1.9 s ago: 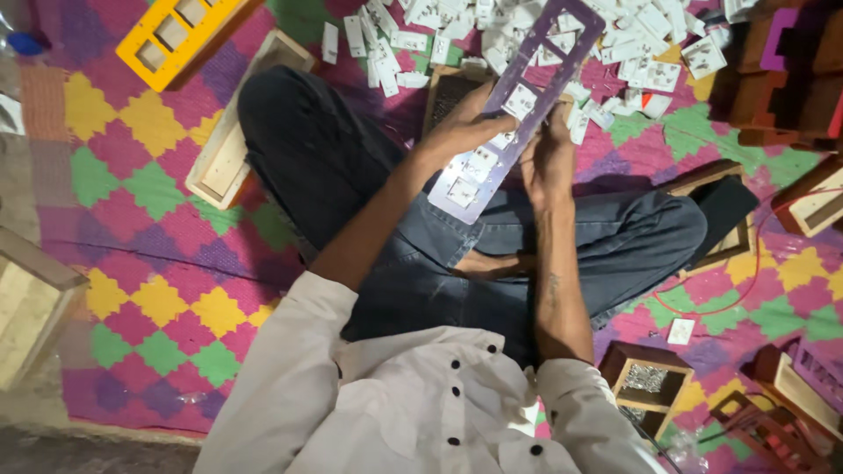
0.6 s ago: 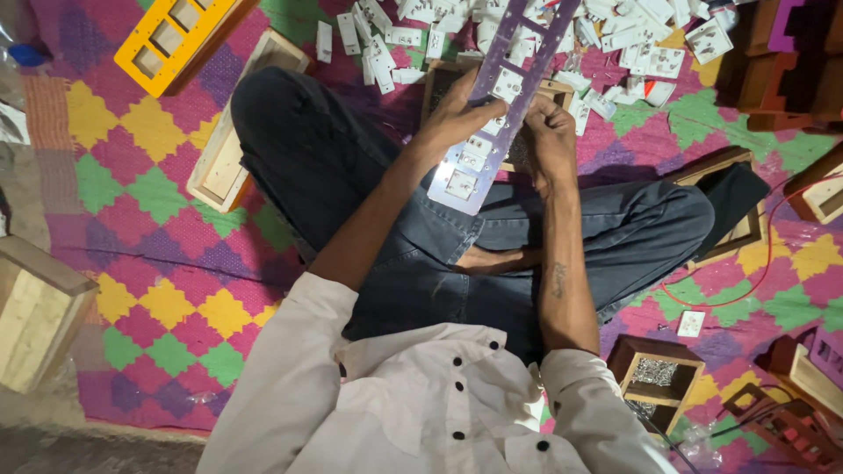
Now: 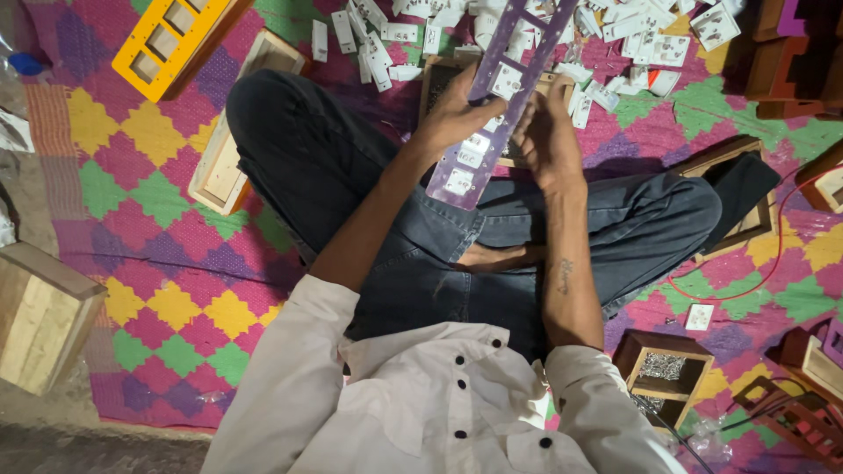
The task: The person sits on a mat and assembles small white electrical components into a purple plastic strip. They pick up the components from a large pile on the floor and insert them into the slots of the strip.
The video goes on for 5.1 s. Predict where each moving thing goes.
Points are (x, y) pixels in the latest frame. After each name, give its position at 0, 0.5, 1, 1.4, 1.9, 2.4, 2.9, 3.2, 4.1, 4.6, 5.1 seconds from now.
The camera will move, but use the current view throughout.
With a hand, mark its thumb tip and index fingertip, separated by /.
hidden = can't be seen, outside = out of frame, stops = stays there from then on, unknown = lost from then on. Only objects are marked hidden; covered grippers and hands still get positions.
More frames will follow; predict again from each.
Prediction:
purple plastic strip: (502, 84) (484, 78) (482, 79) (494, 88) (489, 87) (486, 86) (494, 86) (486, 79) (493, 98) (492, 93) (492, 91)
narrow white switch: hidden hidden hidden hidden hidden hidden hidden hidden (564, 78) (524, 57) (526, 57)
left hand: (503, 103)/(504, 67) (489, 94)/(481, 57) (487, 96)/(471, 56) (498, 103)/(494, 69) (494, 99)/(490, 70) (491, 96)/(493, 70) (497, 99)/(492, 66) (487, 86)/(499, 69) (480, 62)/(528, 72) (475, 63)/(515, 68) (465, 75)/(494, 59)
right hand: (549, 81)/(519, 110) (521, 121)/(516, 113) (515, 130)/(509, 122) (517, 94)/(511, 99) (505, 100)/(513, 92) (502, 103)/(514, 97) (503, 106)/(514, 99) (552, 53)/(549, 47) (570, 81)/(562, 84) (530, 94)/(520, 97) (492, 125)/(487, 123)

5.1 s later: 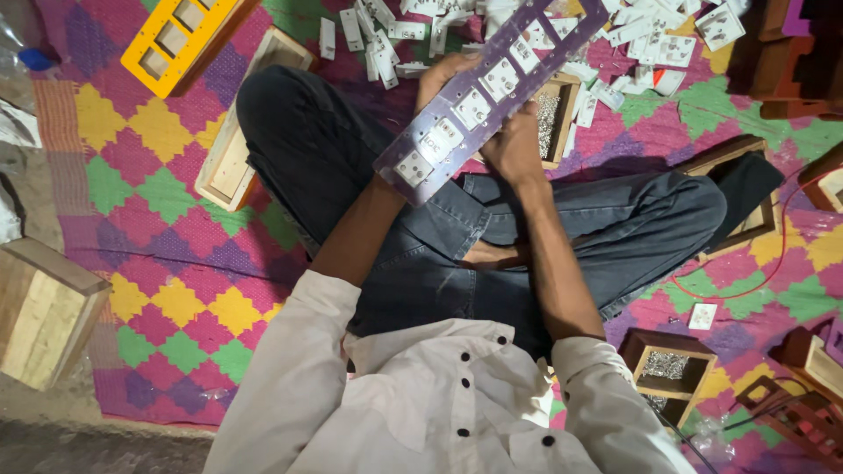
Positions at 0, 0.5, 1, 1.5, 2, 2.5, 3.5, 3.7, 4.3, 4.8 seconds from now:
purple plastic strip: (490, 90) (493, 98) (496, 96) (497, 97) (476, 90) (488, 104) (480, 95) (476, 92) (459, 80) (476, 99)
narrow white switch: (524, 55) (527, 65) (530, 60) (530, 64) (498, 47) (515, 71) (503, 59) (497, 54) (476, 42) (508, 62)
narrow white switch: hidden hidden hidden hidden hidden hidden hidden hidden (534, 20) (538, 93)
left hand: (464, 73)/(492, 58) (477, 67)/(513, 89) (472, 84)/(493, 75) (484, 94)/(500, 68) (474, 86)/(481, 54) (494, 70)/(515, 81) (471, 62)/(507, 73) (465, 60)/(504, 67) (437, 36)/(485, 50) (468, 51)/(513, 70)
right hand: (492, 126)/(487, 123) (543, 89)/(534, 87) (569, 76)/(538, 98) (554, 76)/(534, 101) (513, 114)/(506, 109) (526, 87)/(519, 87) (512, 90)/(517, 83) (528, 89)/(528, 83) (543, 24)/(552, 3) (553, 90)/(532, 90)

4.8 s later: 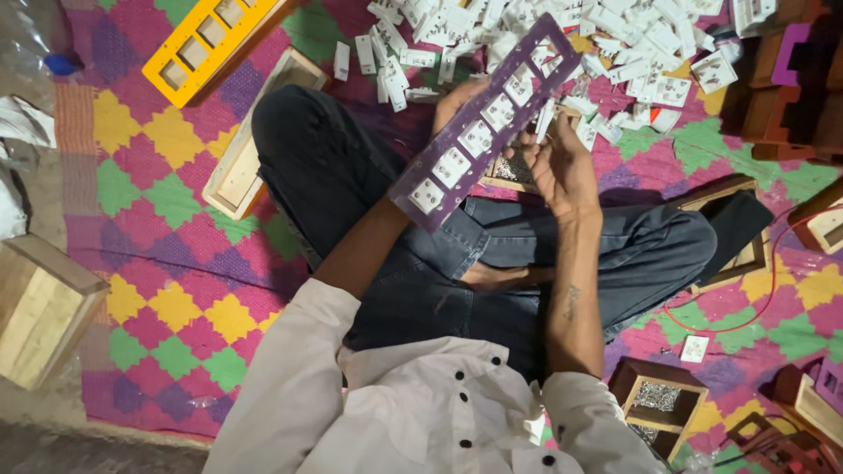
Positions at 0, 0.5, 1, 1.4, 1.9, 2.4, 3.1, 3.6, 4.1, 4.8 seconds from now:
purple plastic strip: (486, 124) (494, 131) (499, 136) (488, 126) (489, 129) (498, 134) (499, 135) (499, 136) (499, 136) (483, 122)
narrow white switch: (518, 91) (529, 101) (534, 111) (519, 96) (520, 100) (534, 110) (534, 106) (534, 107) (531, 109) (502, 86)
narrow white switch: (544, 121) (545, 130) (550, 99) (530, 85) (531, 89) (548, 99) (549, 95) (549, 95) (543, 97) (509, 77)
left hand: (480, 79)/(522, 98) (489, 96)/(524, 112) (498, 98)/(534, 123) (504, 142)/(490, 87) (486, 110)/(507, 97) (493, 135)/(501, 97) (493, 101)/(521, 112) (502, 99)/(526, 118) (504, 102)/(529, 115) (482, 84)/(505, 91)
right hand: (558, 119)/(538, 118) (557, 119)/(540, 122) (544, 133)/(552, 103) (494, 145)/(483, 139) (539, 119)/(532, 116) (551, 122)/(541, 120) (553, 116)/(538, 120) (567, 110)/(551, 117) (560, 108)/(546, 133) (520, 144)/(519, 132)

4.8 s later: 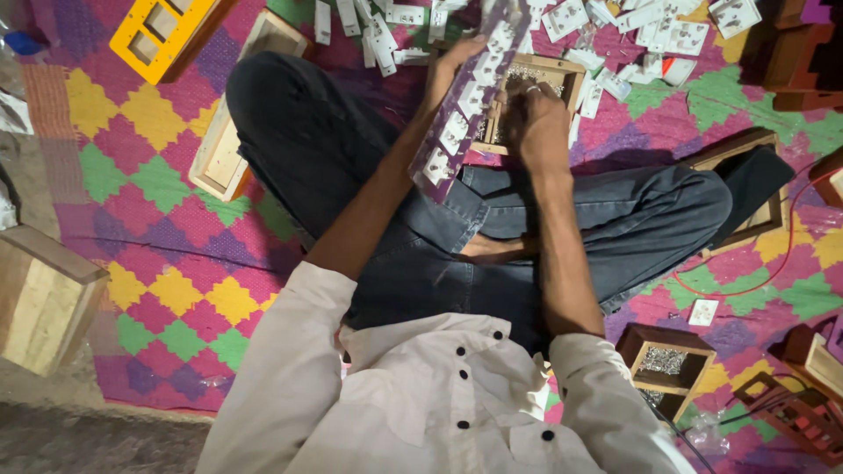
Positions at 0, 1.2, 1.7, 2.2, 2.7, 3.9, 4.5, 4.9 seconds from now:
purple plastic strip: (476, 86) (475, 100) (477, 95) (476, 94) (469, 86) (487, 127) (477, 124) (484, 126)
narrow white switch: (495, 43) (506, 63) (508, 59) (506, 54) (499, 48) (522, 101) (513, 93) (521, 100)
narrow white switch: (503, 33) (516, 52) (518, 47) (516, 41) (510, 34) (531, 94) (524, 85) (530, 94)
left hand: (473, 42)/(499, 49) (479, 53)/(518, 74) (472, 46)/(517, 61) (471, 48)/(514, 61) (461, 43)/(503, 60) (490, 133)/(502, 88) (481, 119)/(497, 78) (485, 127)/(503, 88)
right hand: (517, 109)/(515, 95) (527, 74)/(533, 74) (527, 73)/(538, 72) (528, 75)/(535, 75) (509, 84)/(518, 77) (554, 72)/(547, 78) (546, 71)/(535, 77) (542, 69)/(543, 85)

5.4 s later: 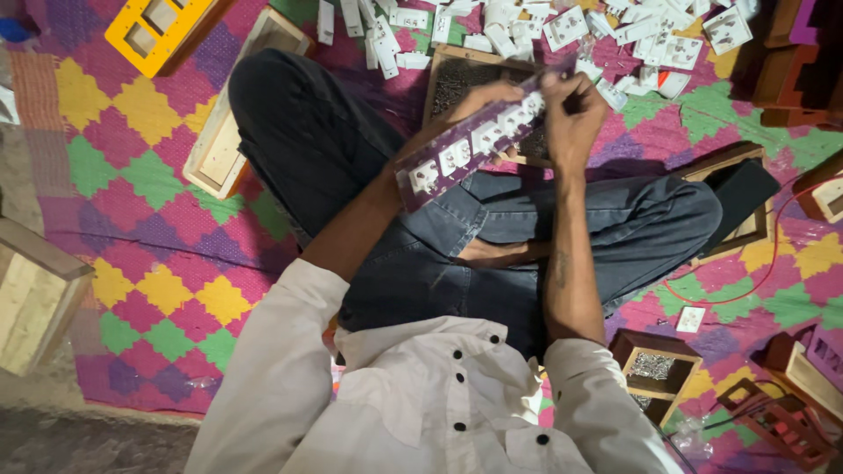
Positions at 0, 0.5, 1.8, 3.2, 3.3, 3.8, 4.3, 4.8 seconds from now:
purple plastic strip: (491, 133) (486, 105) (454, 99) (469, 113) (468, 109) (464, 114) (469, 120) (464, 110)
narrow white switch: (529, 107) (528, 76) (486, 59) (505, 79) (501, 75) (494, 81) (501, 86) (493, 77)
narrow white switch: (537, 100) (544, 63) (497, 45) (516, 69) (511, 64) (502, 71) (509, 77) (501, 65)
square white socket: hidden hidden (519, 20) (537, 50) (532, 45) (519, 54) (528, 61) (517, 46)
left hand: (492, 129)/(515, 96) (494, 64)/(545, 84) (462, 27)/(508, 44) (490, 58)/(522, 67) (482, 52)/(516, 67) (483, 54)/(511, 70) (493, 59)/(520, 75) (478, 49)/(511, 56)
right hand: (560, 72)/(558, 93) (570, 37)/(580, 27) (477, 128)/(481, 114) (542, 107)/(534, 103) (519, 117)/(524, 104) (535, 98)/(530, 93) (529, 88)/(527, 84) (566, 80)/(534, 81)

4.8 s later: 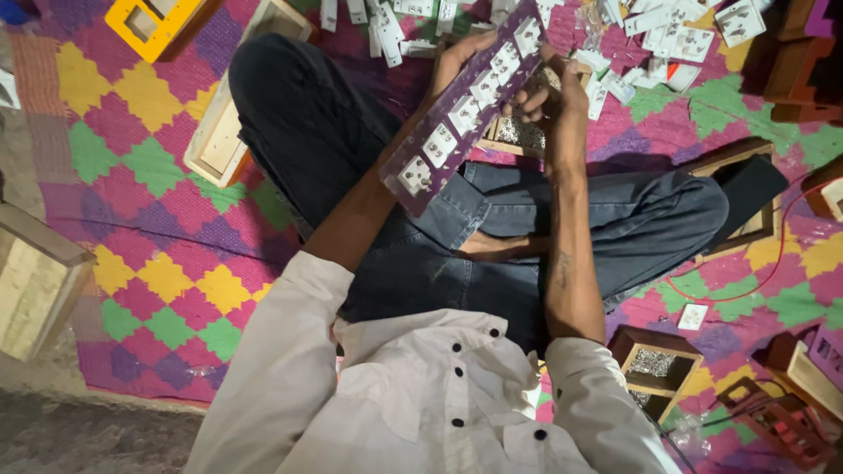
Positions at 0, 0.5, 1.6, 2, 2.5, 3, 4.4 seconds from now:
purple plastic strip: (472, 103) (479, 109) (496, 18) (503, 19) (510, 18) (474, 16) (477, 18)
narrow white switch: (502, 68) (527, 94) hidden hidden hidden hidden hidden
narrow white switch: (511, 57) (542, 92) hidden hidden hidden hidden hidden
square white socket: (528, 37) (568, 85) (490, 99) (488, 100) (497, 99) (480, 85) (475, 89)
left hand: (487, 40)/(521, 47) (488, 51)/(540, 79) (505, 59)/(495, 29) (508, 64)/(494, 32) (514, 57)/(504, 24) (493, 42)/(451, 15) (488, 51)/(476, 28)
right hand: (577, 73)/(544, 73) (597, 59)/(562, 73) (504, 109)/(497, 96) (507, 104)/(496, 93) (524, 87)/(521, 114) (520, 105)/(523, 99) (490, 106)/(497, 93)

